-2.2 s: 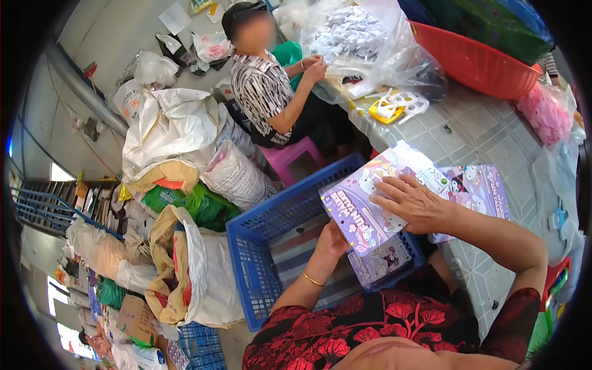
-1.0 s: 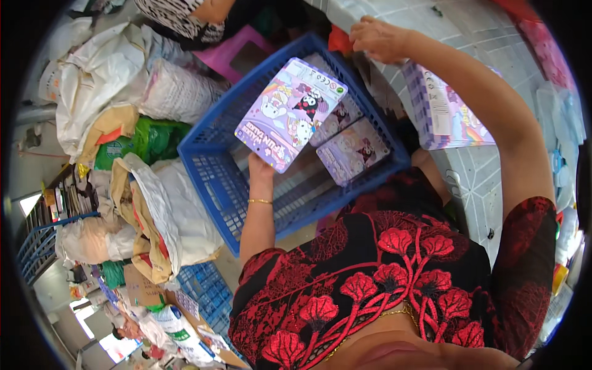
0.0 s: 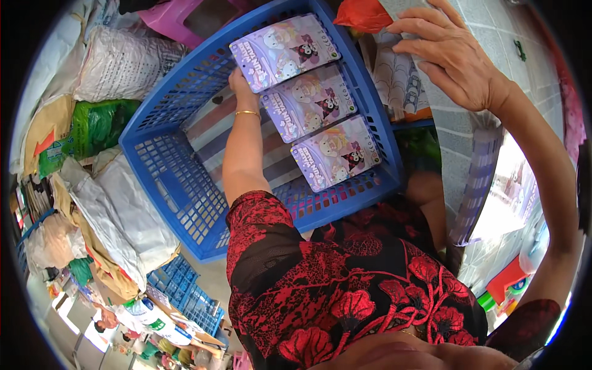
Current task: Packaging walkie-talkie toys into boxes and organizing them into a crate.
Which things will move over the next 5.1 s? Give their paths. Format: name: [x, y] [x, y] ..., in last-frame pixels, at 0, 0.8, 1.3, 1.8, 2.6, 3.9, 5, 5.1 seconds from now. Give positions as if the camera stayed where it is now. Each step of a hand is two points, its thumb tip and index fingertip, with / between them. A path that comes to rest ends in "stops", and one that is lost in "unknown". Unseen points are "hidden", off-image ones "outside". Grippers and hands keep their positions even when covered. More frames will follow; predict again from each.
purple packaged walkie-talkie set: [285, 51] [281, 47] [289, 51] [284, 49] [298, 51] stops
left hand: [238, 64]/[247, 59] [246, 63]/[243, 68] [244, 72]/[244, 75] [314, 64]/[321, 65] [314, 129]/[313, 136] [469, 233]/[478, 229] stops
right hand: [430, 69]/[408, 55] [431, 69]/[408, 55] [437, 71]/[414, 52] [439, 75]/[418, 60] [391, 47]/[376, 36] [529, 250]/[529, 245] [484, 248]/[488, 240] [501, 225]/[499, 217]

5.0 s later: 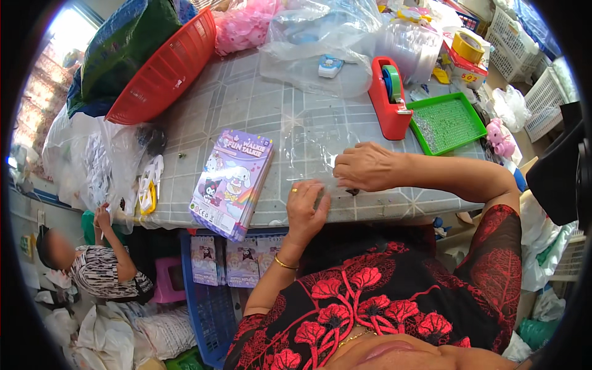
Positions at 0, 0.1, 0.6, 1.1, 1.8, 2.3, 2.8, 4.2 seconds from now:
clear plastic blister tray: [319, 151] [320, 151] [313, 159] [309, 155] [313, 155] [335, 153] [336, 144] [338, 150]
white and blue toy walkie-talkie: [330, 66] [330, 66] [328, 81] [325, 101] [336, 153] [345, 137] [320, 147] [320, 153]
left hand: [327, 195]/[322, 188] [327, 196]/[322, 190] [328, 193]/[320, 197] [314, 192]/[286, 178] [348, 188]/[336, 170] [317, 173]/[306, 164] [322, 177]/[318, 172] [319, 183]/[318, 181]
right hand: [342, 177]/[339, 168] [329, 145]/[332, 141] [329, 56]/[338, 43] [337, 95]/[334, 88] [343, 143]/[344, 132] [359, 126]/[353, 127] [330, 145]/[344, 143] [357, 95]/[344, 75]

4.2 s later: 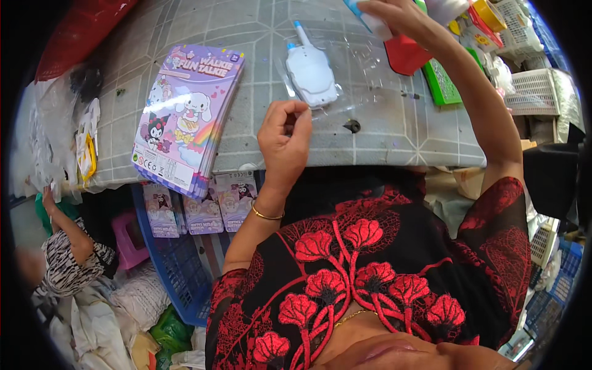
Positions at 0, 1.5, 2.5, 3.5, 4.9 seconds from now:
clear plastic blister tray: [335, 74] [311, 98] [315, 109] [313, 93] [266, 113]
white and blue toy walkie-talkie: [311, 74] [290, 88] [296, 97] [290, 85] [254, 89]
white and blue toy walkie-talkie: [372, 18] [328, 109] [335, 120] [326, 107] [245, 126]
purple printed backing card: [185, 116] [185, 116] [187, 115] [238, 81] [387, 124]
left hand: [307, 113]/[305, 110] [273, 119]/[251, 104] [226, 146]/[223, 141] [323, 142]/[314, 141] [329, 119]/[323, 99]
right hand: [388, 12]/outside [336, 122]/[336, 84] [232, 61]/[245, 57] [308, 9]/[308, 17] [430, 140]/[423, 129]

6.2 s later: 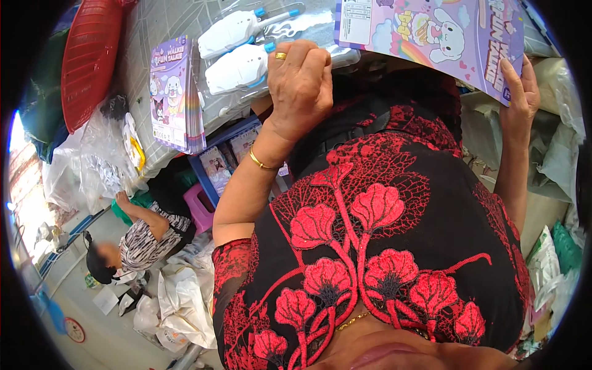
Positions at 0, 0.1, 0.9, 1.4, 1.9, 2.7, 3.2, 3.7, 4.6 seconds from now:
clear plastic blister tray: [268, 51] [268, 50] [275, 40] [278, 40] [286, 36] [293, 39] [296, 45] [284, 47] [259, 64]
white and blue toy walkie-talkie: [228, 33] [229, 31] [224, 31] [219, 39] [222, 40] [225, 40] [226, 42] [270, 28] [240, 42]
white and blue toy walkie-talkie: [237, 69] [237, 67] [259, 70] [254, 71] [264, 71] [269, 70] [272, 72] [275, 74] [268, 76]
purple printed backing card: [430, 28] [428, 28] [415, 35] [412, 33] [419, 23] [424, 11] [416, 9] [379, 15] [342, 11]
left hand: [326, 63]/[325, 60] [324, 63]/[325, 61] outside outside outside outside outside [236, 10]/outside [246, 72]/[225, 51]
right hand: [507, 63]/[503, 45] [505, 63]/[502, 45] [492, 65]/[484, 47] [492, 63]/[483, 43] [500, 51]/[486, 33] [504, 33]/[488, 18] [488, 20]/[477, 9] [451, 14]/[443, 7] outside

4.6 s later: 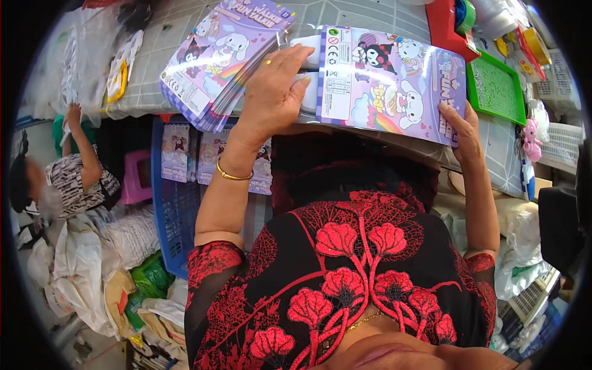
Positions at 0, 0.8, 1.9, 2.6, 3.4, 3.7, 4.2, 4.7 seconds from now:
clear plastic blister tray: [310, 79] [319, 82] [328, 84] [337, 88] [299, 91] [300, 83] [301, 94] [305, 77]
white and blue toy walkie-talkie: [307, 50] [320, 56] [328, 56] [327, 57] hidden hidden hidden hidden
white and blue toy walkie-talkie: [309, 92] [318, 90] [328, 99] [334, 106] hidden hidden hidden hidden
purple printed backing card: [391, 83] [407, 88] [409, 87] [408, 111] [365, 120] [362, 114] [371, 91] [385, 90]
left hand: [307, 79]/[310, 51] [292, 71]/[295, 47] [329, 84]/[295, 40] [329, 78]/[295, 38] [269, 59]/[292, 43] [289, 101]/[285, 75] [298, 111]/[298, 87] [302, 108]/[298, 95]
right hand: [441, 105]/[439, 93] [457, 108]/[455, 97] [460, 111]/[464, 100] [354, 83]/[350, 75] [328, 70]/[321, 66] [373, 92]/[355, 74] [390, 149]/[362, 105] [451, 106]/[462, 86]

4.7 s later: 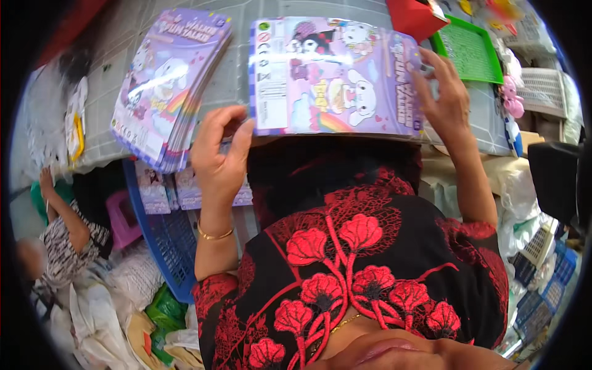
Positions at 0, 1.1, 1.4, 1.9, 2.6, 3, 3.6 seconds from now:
clear plastic blister tray: [246, 88] [257, 89] [258, 93] [269, 102] [271, 108] [280, 110] hidden
purple printed backing card: [335, 79] [343, 73] [343, 73] [342, 68] [341, 81] [343, 81] [337, 80]
left hand: [250, 121]/[243, 108] [254, 47]/[244, 37] [252, 45]/[247, 44] [248, 46]/[247, 46] [252, 45]/[254, 48] [257, 45]/[260, 46] [259, 45]/[264, 46]
right hand: [412, 77]/[420, 53] [426, 67]/[427, 46] [425, 66]/[426, 45] [420, 59]/[422, 39] [271, 60]/[262, 58] [284, 69]/[274, 66] [326, 18]/[310, 10]

